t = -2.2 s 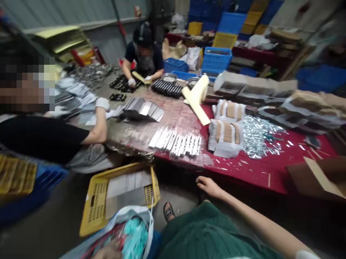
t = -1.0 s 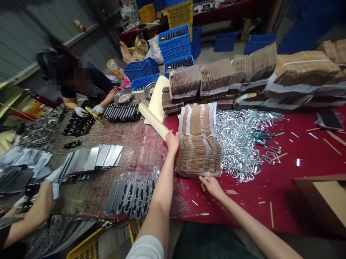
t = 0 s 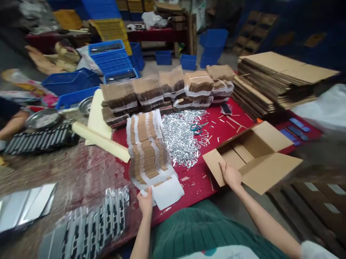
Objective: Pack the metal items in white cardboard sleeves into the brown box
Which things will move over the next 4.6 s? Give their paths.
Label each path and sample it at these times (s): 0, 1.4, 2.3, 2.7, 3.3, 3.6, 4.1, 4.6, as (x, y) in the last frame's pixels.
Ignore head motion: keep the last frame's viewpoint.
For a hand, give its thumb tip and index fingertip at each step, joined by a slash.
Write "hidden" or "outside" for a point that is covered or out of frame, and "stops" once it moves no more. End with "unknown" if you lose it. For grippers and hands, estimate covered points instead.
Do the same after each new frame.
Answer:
white cardboard sleeve: (167, 193) (167, 246) (180, 236) (168, 201) (167, 198) (164, 204) (179, 195) (172, 204)
metal hinge in clear bag: (125, 205) (125, 205) (125, 205) (125, 205) (125, 205) (125, 205) (134, 205) (176, 202)
left hand: (150, 189)/(145, 193) (158, 238)/(163, 230) (171, 231)/(171, 227) (165, 212)/(163, 206) (168, 206)/(170, 199) (163, 220)/(166, 209) (138, 215)/(134, 204) (170, 217)/(176, 205)

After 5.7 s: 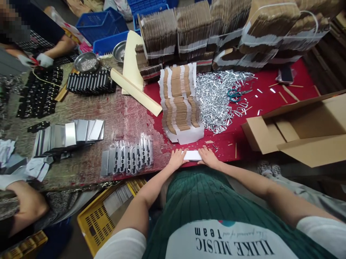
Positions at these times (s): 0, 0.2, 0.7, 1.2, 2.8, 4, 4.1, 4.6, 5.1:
open brown cardboard box: (303, 129) (303, 129) (303, 129) (303, 129) (303, 129) (329, 117) (337, 115) (297, 136) (297, 136)
white cardboard sleeve: (192, 155) (192, 156) (192, 156) (197, 148) (245, 158) (254, 134) (254, 134) hidden hidden
white cardboard sleeve: hidden hidden hidden hidden hidden hidden hidden (189, 135) (186, 142)
left hand: (189, 161)/(186, 150) (189, 162)/(186, 150) (187, 161)/(187, 149) (193, 161)/(190, 155) (248, 134)/(249, 138) (257, 123)/(247, 117) (253, 123)/(246, 114) (168, 158)/(166, 153) (179, 141)/(175, 137)
right hand: (198, 161)/(198, 151) (199, 163)/(197, 151) (199, 163)/(195, 151) (196, 152)/(201, 145) (243, 152)/(237, 151) (250, 136)/(251, 134) (254, 137)/(254, 136) (188, 140)/(184, 134) (192, 146)/(191, 142)

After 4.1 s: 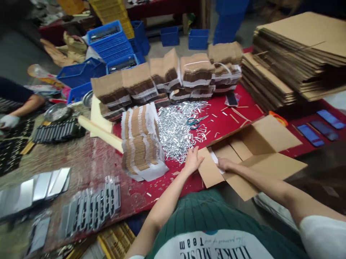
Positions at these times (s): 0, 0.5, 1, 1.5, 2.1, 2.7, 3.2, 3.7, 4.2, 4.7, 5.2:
open brown cardboard box: (249, 155) (224, 176) stops
white cardboard sleeve: hidden (148, 178) (147, 185) (144, 236) (149, 236) (160, 230) (155, 190) (168, 183) (159, 197) (159, 197) (161, 195)
metal hinge in clear bag: (116, 194) (116, 194) (116, 194) (116, 194) (116, 194) (116, 194) (116, 194) (131, 191) (161, 198) hidden hidden
left hand: (203, 157)/(197, 148) (127, 209)/(127, 202) (139, 186)/(137, 181) (130, 235)/(139, 224) (140, 236)/(149, 231) (145, 232)/(142, 229) (153, 207)/(156, 204) (125, 202)/(128, 191) (154, 211)/(162, 204) (153, 198)/(152, 189) (156, 203)/(156, 188)
right hand: (216, 165)/(217, 162) (147, 183)/(143, 178) (152, 189)/(152, 184) (136, 237)/(142, 245) (154, 220)/(163, 223) (164, 207)/(171, 205) (169, 187)/(170, 191) (177, 185)/(179, 184) (171, 194)/(173, 191) (162, 198)/(167, 188) (166, 201)/(167, 187)

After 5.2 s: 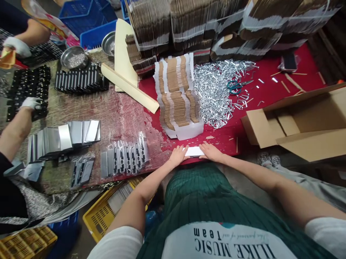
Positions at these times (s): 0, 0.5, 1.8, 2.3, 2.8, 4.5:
open brown cardboard box: (298, 124) (298, 124) (345, 102) outside outside (297, 130)
white cardboard sleeve: (194, 152) (194, 153) (262, 123) (262, 125) (265, 126) hidden
left hand: (189, 157)/(188, 145) (187, 157)/(189, 147) (256, 116)/(250, 105) (256, 117)/(250, 108) (255, 120)/(250, 111) (189, 174)/(191, 160)
right hand: (199, 157)/(199, 146) (200, 158)/(198, 146) (259, 123)/(266, 122) (258, 124)/(264, 125) (266, 120)/(268, 120) (193, 164)/(192, 167)

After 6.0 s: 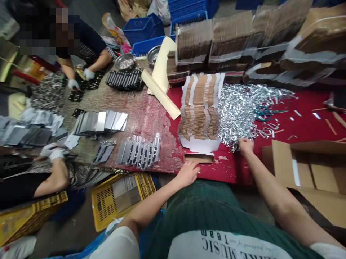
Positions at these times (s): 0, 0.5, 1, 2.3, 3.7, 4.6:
white cardboard sleeve: (198, 158) (198, 159) (200, 165) (199, 165) outside (302, 163)
metal hinge in clear bag: (156, 149) (167, 147) (203, 167) hidden hidden hidden
left hand: (194, 171)/(198, 169) (166, 155)/(167, 146) (198, 174)/(208, 171) (191, 168)/(195, 157) (311, 156)/(304, 134) unknown
right hand: (240, 140)/(238, 141) (211, 158)/(213, 157) (211, 169)/(211, 166) (207, 169)/(206, 158) outside (302, 170)/(303, 170)

